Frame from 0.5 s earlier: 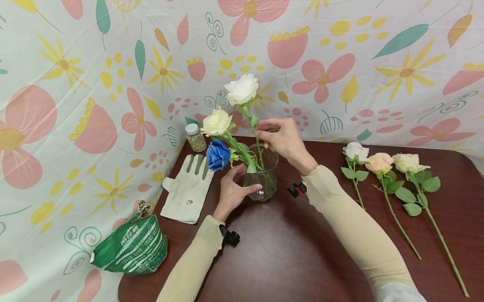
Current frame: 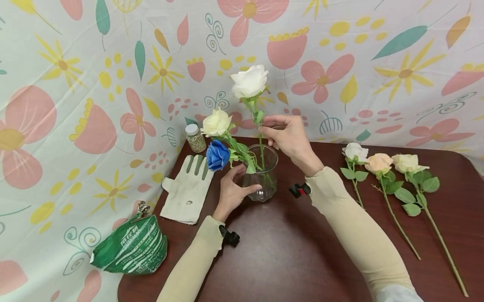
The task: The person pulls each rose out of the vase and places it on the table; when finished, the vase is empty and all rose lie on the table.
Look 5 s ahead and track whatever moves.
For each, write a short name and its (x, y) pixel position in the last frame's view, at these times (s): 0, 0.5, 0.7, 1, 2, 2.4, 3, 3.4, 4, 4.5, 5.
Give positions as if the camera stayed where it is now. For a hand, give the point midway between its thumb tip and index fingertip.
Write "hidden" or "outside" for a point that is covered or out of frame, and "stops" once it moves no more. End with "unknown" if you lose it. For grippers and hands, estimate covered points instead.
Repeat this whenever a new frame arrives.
white rose: (257, 117) (265, 113) (269, 110) (278, 109) (317, 96) (335, 92) (366, 90) (385, 90) (380, 113) (357, 138) (344, 157)
right hand: (267, 125) (272, 119) (275, 118) (285, 116) (321, 103) (338, 100) (365, 98) (387, 101) (384, 121) (365, 143) (353, 157)

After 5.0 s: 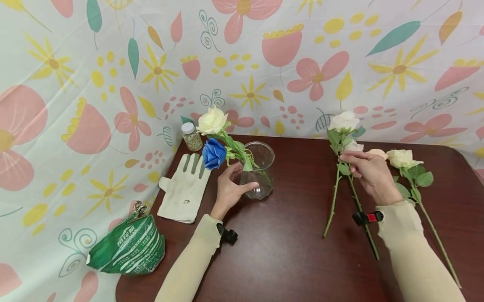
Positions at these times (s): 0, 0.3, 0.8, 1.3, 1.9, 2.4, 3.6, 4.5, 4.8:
white rose: (340, 154) (336, 160) (334, 168) (334, 171) (333, 171) (331, 167) stops
right hand: (349, 154) (345, 161) (342, 169) (341, 172) (341, 172) (343, 167) (297, 156) (256, 159) (256, 160)

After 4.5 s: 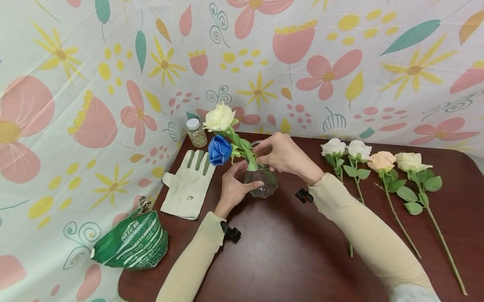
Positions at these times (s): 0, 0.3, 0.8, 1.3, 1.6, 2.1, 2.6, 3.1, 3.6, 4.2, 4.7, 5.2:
blue rose: (238, 153) (238, 153) (241, 153) (252, 145) (263, 136) (274, 125) (277, 119) (285, 114) (299, 104) (320, 96) (344, 92) (362, 96)
right hand: (262, 158) (262, 159) (263, 157) (273, 149) (275, 144) (280, 138) (284, 132) (289, 128) (302, 118) (321, 108) (344, 105) (362, 109)

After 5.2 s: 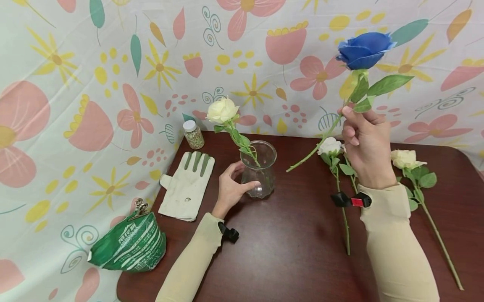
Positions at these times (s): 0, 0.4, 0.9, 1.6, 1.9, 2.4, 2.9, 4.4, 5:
blue rose: (353, 95) (348, 109) (335, 133) (324, 152) (319, 159) (316, 162) (317, 164) (316, 167) (310, 160)
right hand: (353, 108) (351, 124) (339, 140) (330, 157) (327, 162) (324, 167) (325, 168) (330, 171) (334, 168)

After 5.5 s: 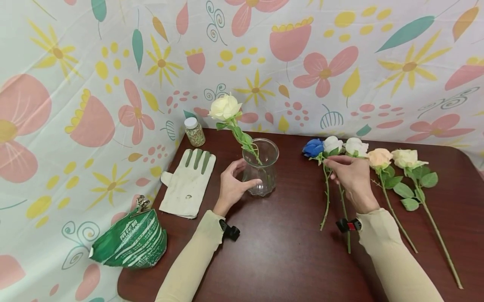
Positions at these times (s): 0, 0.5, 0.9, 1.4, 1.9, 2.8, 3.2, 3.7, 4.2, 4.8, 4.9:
pale yellow rose: (241, 135) (241, 135) (241, 135) (241, 135) (241, 135) (240, 135) (239, 135) (245, 130) (253, 124) (260, 123) (261, 122)
right hand: (332, 159) (321, 150) (302, 144) (275, 141) (258, 141) (253, 140) (252, 140) (257, 136) (263, 131) (269, 130) (270, 129)

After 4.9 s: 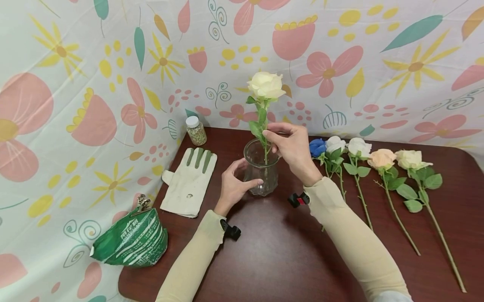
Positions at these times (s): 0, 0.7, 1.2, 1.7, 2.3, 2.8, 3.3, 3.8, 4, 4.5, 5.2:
pale yellow rose: (262, 122) (273, 116) (287, 110) (300, 104) (325, 98) (347, 96) (370, 96) (357, 111) (345, 120) (321, 139) (304, 157)
right hand: (272, 129) (281, 124) (294, 117) (307, 110) (330, 103) (352, 100) (374, 100) (361, 116) (352, 124) (328, 140) (310, 156)

